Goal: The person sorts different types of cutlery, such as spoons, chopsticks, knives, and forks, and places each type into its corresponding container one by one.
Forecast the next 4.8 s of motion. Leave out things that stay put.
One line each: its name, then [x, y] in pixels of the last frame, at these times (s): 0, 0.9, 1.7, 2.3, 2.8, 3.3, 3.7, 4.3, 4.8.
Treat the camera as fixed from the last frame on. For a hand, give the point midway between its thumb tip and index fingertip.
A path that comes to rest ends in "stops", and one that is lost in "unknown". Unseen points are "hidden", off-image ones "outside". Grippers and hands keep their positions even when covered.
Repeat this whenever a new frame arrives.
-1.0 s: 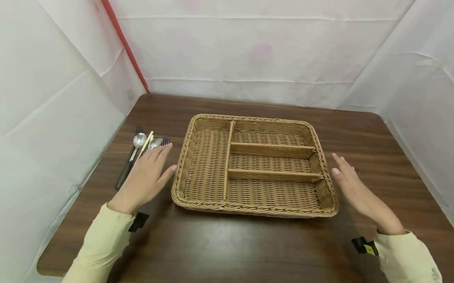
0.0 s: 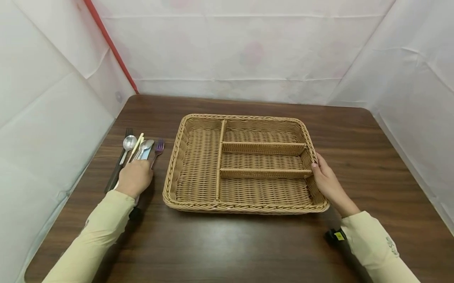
purple metal fork: [152, 164] [156, 150] [217, 147] [264, 163] [278, 175] [277, 185] [275, 189] [274, 189] [267, 189]
left hand: [138, 173] [132, 161] [188, 156] [237, 168] [254, 176] [257, 184] [258, 187] [260, 189] [258, 181]

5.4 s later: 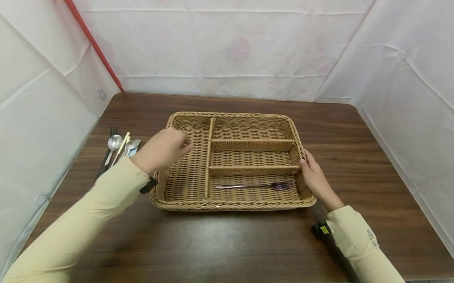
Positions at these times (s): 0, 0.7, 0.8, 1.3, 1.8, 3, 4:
spoon with white bunny handle: [128, 151] [128, 151] [128, 151] [112, 161] [112, 162] [135, 137] [196, 117]
left hand: [183, 149] [113, 161] [111, 162] [110, 167] [111, 167] [125, 145] [177, 123]

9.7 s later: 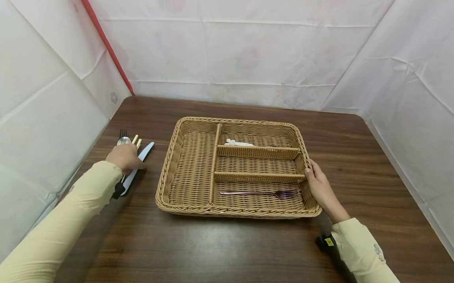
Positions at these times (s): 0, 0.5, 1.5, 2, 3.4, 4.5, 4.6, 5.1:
light blue knife: [138, 167] [140, 155] [180, 142] [198, 148] [197, 160] stops
left hand: [132, 166] [135, 154] [176, 141] [194, 146] [194, 148] [115, 146] [110, 151] [106, 164]

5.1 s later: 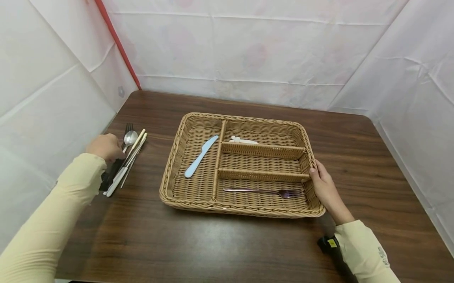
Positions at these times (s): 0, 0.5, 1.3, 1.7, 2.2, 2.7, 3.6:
spoon with black handle: [121, 157] [120, 157] [122, 146] [139, 139] [159, 137] [183, 133] [220, 129]
left hand: [112, 157] [115, 156] [115, 146] [133, 140] [154, 139] [174, 131] [213, 127]

